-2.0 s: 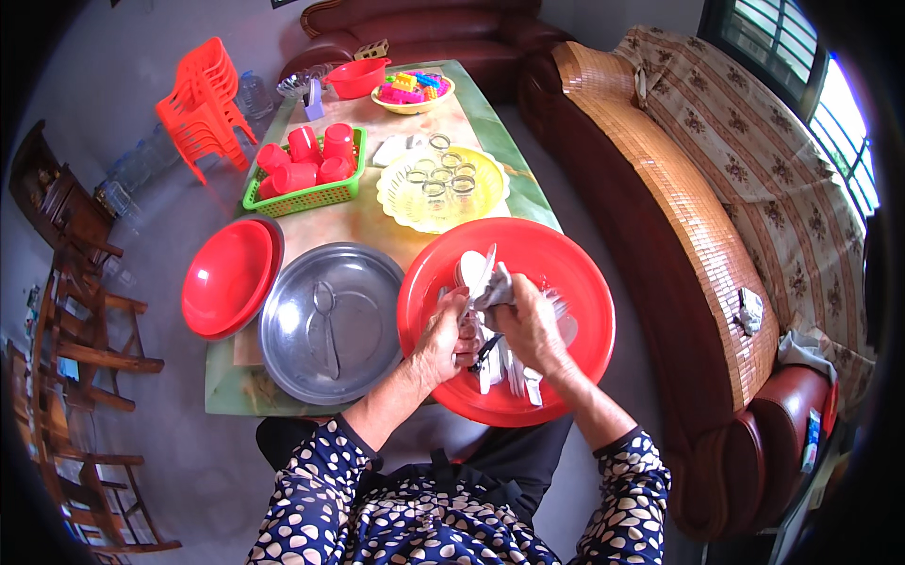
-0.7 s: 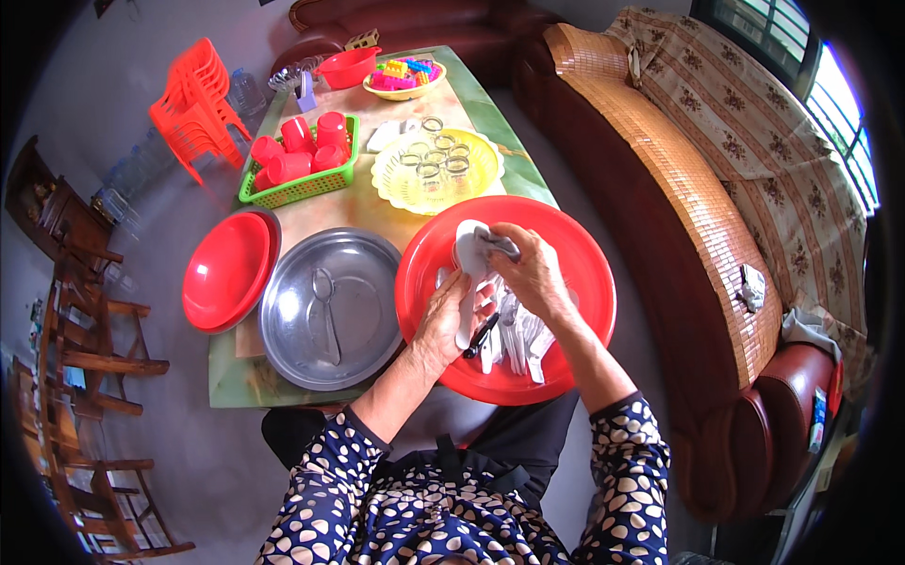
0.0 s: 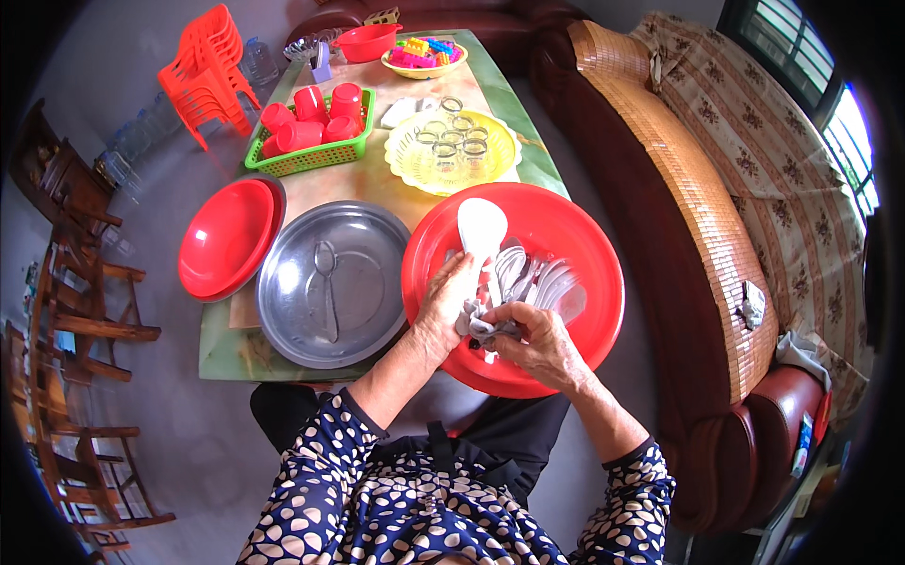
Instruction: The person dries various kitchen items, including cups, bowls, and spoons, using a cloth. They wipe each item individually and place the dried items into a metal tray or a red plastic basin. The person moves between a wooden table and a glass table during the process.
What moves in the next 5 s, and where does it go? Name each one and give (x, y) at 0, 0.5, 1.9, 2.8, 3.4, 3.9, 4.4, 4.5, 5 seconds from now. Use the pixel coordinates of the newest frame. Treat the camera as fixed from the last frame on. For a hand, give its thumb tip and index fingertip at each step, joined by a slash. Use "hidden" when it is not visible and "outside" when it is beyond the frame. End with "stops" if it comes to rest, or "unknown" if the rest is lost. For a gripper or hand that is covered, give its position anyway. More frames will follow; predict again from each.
grey drying cloth: (481, 325) (536, 226) (481, 289) (504, 338) stops
large white plastic ladle: (478, 249) (481, 269) (476, 262) (510, 249) (564, 235) (476, 223) (333, 268) (333, 273) (346, 282)
left hand: (470, 255)/(482, 252) (478, 267)/(487, 262) (444, 236)/(486, 242) (509, 273)/(517, 292) (485, 261)/(484, 265) (468, 277)/(456, 287) (334, 291)/(327, 305) (334, 294)/(328, 312) (350, 304)/(333, 319)
right hand: (491, 338)/(488, 319) (536, 231)/(543, 224) (486, 306)/(482, 283) (540, 236)/(532, 247) (601, 226)/(594, 231) (548, 252)/(536, 261) (539, 275)/(531, 285) stops

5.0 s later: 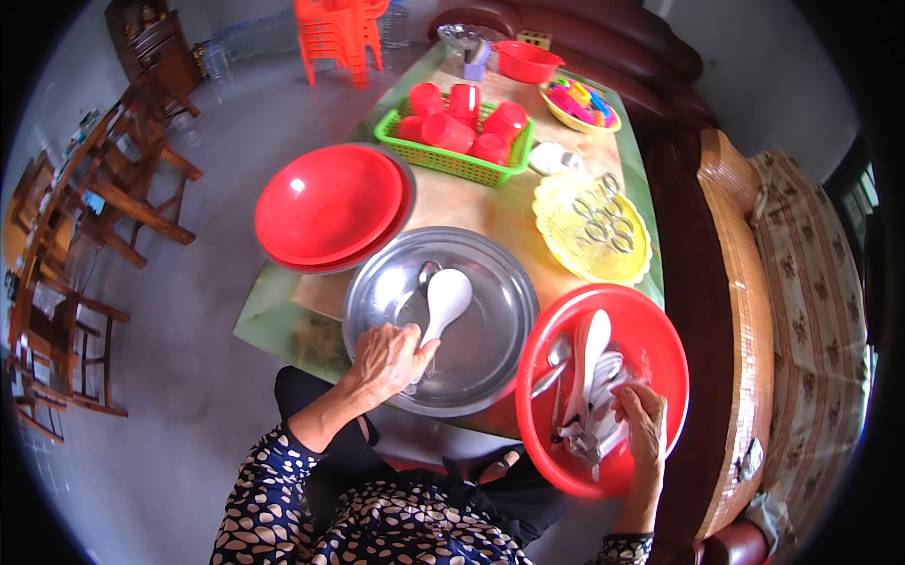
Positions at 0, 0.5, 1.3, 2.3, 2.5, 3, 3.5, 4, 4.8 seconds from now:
grey drying cloth: (584, 442) (580, 436) (660, 356) (591, 331) (590, 339) (594, 334) (588, 363) (622, 392) (626, 332)
left hand: (435, 343)/(409, 349) (576, 386)/(566, 380) (574, 391)/(551, 384) (568, 386)/(576, 378) (575, 386)/(580, 378) (571, 388)/(576, 381) (569, 381)/(580, 373) (587, 366)/(585, 358) (590, 363)/(596, 358)
right hand: (626, 390)/(615, 394) (560, 456)/(564, 430) (646, 366)/(651, 344) (582, 350)/(596, 322) (583, 349)/(587, 340) (592, 346)/(599, 328) (583, 380)/(578, 359) (617, 403)/(621, 385) (623, 348)/(629, 317)

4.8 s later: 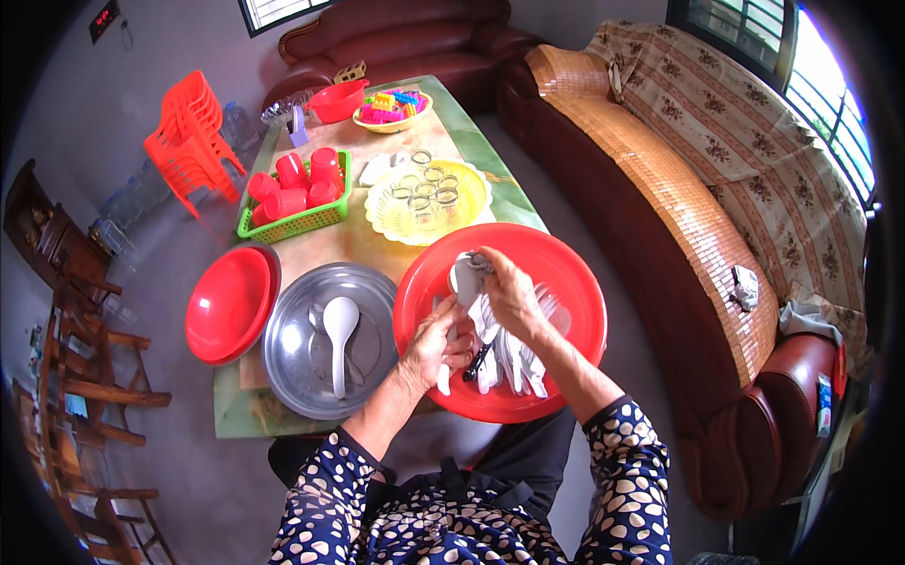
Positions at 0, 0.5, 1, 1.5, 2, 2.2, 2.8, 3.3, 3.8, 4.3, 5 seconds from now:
grey drying cloth: (479, 263) (501, 255) (499, 286) (493, 356) (484, 355) (510, 369) (485, 338) (496, 362) (483, 288) (533, 318) (547, 313)
large white plastic ladle: (464, 297) (475, 292) (463, 277) (473, 270) (463, 269) (470, 272) (454, 280) (445, 277) (470, 277) (514, 293) (515, 285)
left hand: (462, 304)/(467, 298) (468, 311)/(479, 302) (457, 290)/(471, 280) (469, 285)/(476, 269) (455, 283)/(473, 274) (458, 286)/(479, 277) (446, 287)/(469, 276) (423, 273)/(469, 273) (464, 286)/(489, 297) (500, 302)/(515, 330) (445, 352)/(437, 352)
right hand: (491, 276)/(481, 250) (508, 255)/(502, 247) (499, 301)/(500, 279) (495, 361)/(494, 352) (485, 361)/(485, 348) (514, 356)/(511, 343) (482, 350)/(479, 324) (504, 370)/(491, 350) (494, 295)/(487, 276) (527, 274)/(519, 270) (553, 253)/(540, 257)

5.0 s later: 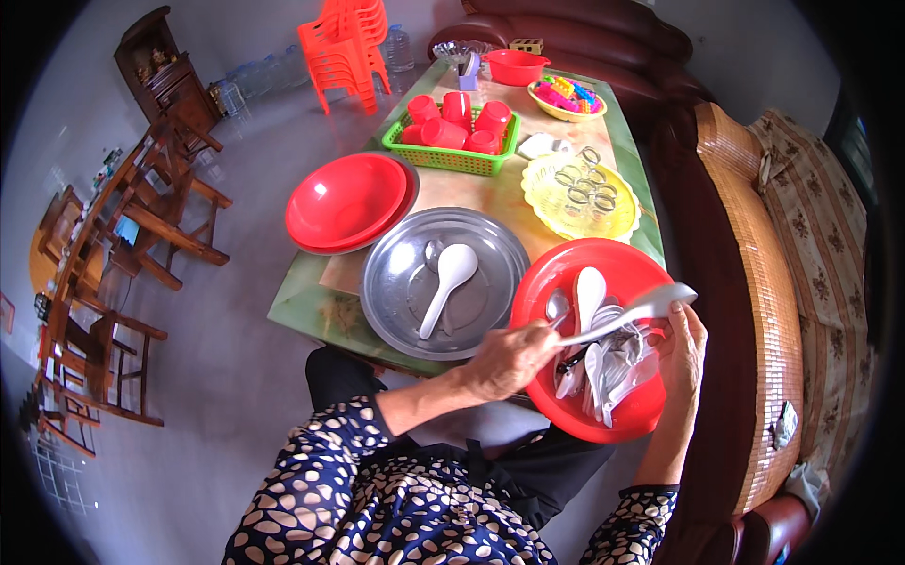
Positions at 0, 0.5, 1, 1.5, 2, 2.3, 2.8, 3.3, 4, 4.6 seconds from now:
grey drying cloth: (648, 353) (627, 366) (632, 339) (636, 318) (631, 338) (594, 324) (603, 306) (595, 311) (574, 325) (597, 296)
large white plastic ladle: (632, 314) (424, 260) (442, 267) stops
small white spoon: hidden hidden hidden hidden (580, 316) (580, 306) (579, 287) (568, 319) (576, 294) (558, 303)
left hand: (552, 344)/(546, 340) (407, 306)/(398, 311) (529, 331)/(528, 320) (588, 372)/(575, 363) (589, 331)/(586, 324) (586, 330)/(595, 317) (588, 307)/(583, 295) (575, 285)/(591, 318) (572, 279)/(582, 291) (553, 288)/(567, 299)
right hand: (679, 303)/(665, 300) (649, 316)/(640, 316) (633, 352)/(629, 332) (612, 358)/(615, 339) (607, 364)/(616, 340) (593, 335)/(602, 308) (606, 308)/(613, 290) (587, 311)/(595, 299) (577, 313)/(578, 308) (596, 300)/(599, 283)

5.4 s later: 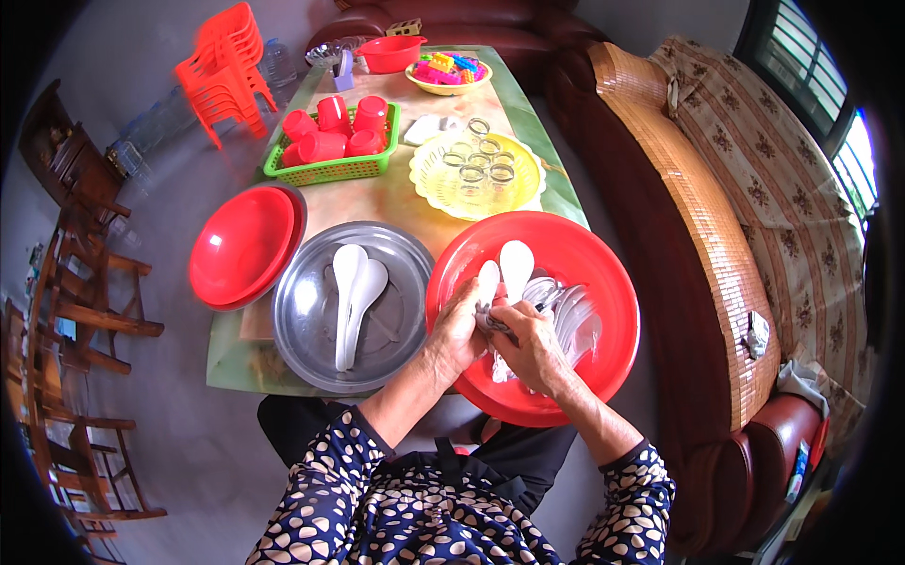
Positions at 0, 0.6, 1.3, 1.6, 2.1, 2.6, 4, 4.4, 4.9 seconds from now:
grey drying cloth: (493, 321) (502, 316) (528, 344) (535, 337) (560, 313) (565, 303) (562, 269) (558, 303) (523, 272)
small white spoon: (486, 287) (477, 271) (501, 272) (481, 269) hidden hidden hidden hidden hidden
black-handled metal spoon: (533, 310) (533, 310) (533, 310) (533, 310) (533, 310) (533, 310) (538, 310) (489, 304) (490, 318)
left hand: (475, 278)/(496, 278) (479, 278)/(483, 265) (503, 279)/(512, 270) (480, 284)/(476, 270) (374, 309)/(364, 280) (517, 328)/(515, 306) (520, 329)/(529, 299) (500, 307)/(504, 280) (504, 314)/(517, 287)
right hand: (496, 335)/(493, 314) (496, 331)/(505, 308) (531, 348)/(529, 326) (531, 347)/(532, 323) (554, 329)/(563, 304) (560, 335)/(559, 320) (568, 262)/(563, 267) (555, 325)/(560, 312) (526, 278)/(529, 262)

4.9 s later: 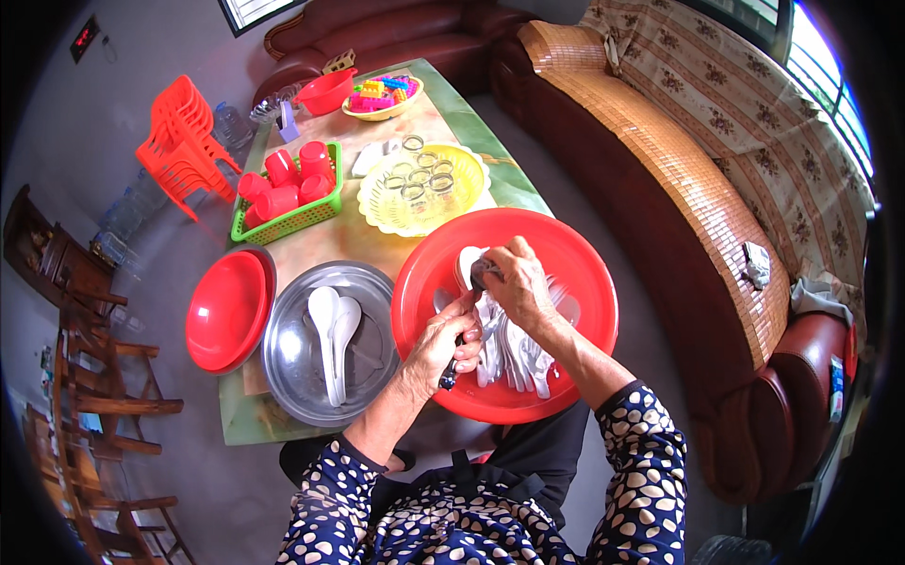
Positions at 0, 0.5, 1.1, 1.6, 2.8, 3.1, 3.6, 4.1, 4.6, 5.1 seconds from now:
grey drying cloth: (484, 273) (472, 287) (511, 308) (465, 341) (475, 327) (492, 357) (511, 315) (495, 353) (484, 370) (494, 372)
black-handled metal spoon: (462, 325) (460, 315) (459, 307) (451, 293) (467, 318) (458, 302) (476, 262) (469, 272) (399, 271) (316, 342)
left hand: (472, 319)/(480, 289) (454, 301)/(477, 294) (460, 296)/(467, 280) (451, 285)/(457, 273) (457, 282)/(465, 275) (432, 274)/(446, 264) (495, 273)/(503, 258) (475, 289)/(491, 287) (408, 316)/(407, 302) (319, 362)/(316, 345)
right hand: (488, 278)/(486, 261) (473, 302)/(469, 283) (503, 323)/(508, 310) (481, 364)/(471, 342) (493, 347)/(474, 328) (525, 362)/(504, 352) (503, 317)/(500, 307) (490, 340)/(500, 339) (497, 364)/(492, 358) (511, 367)/(502, 361)

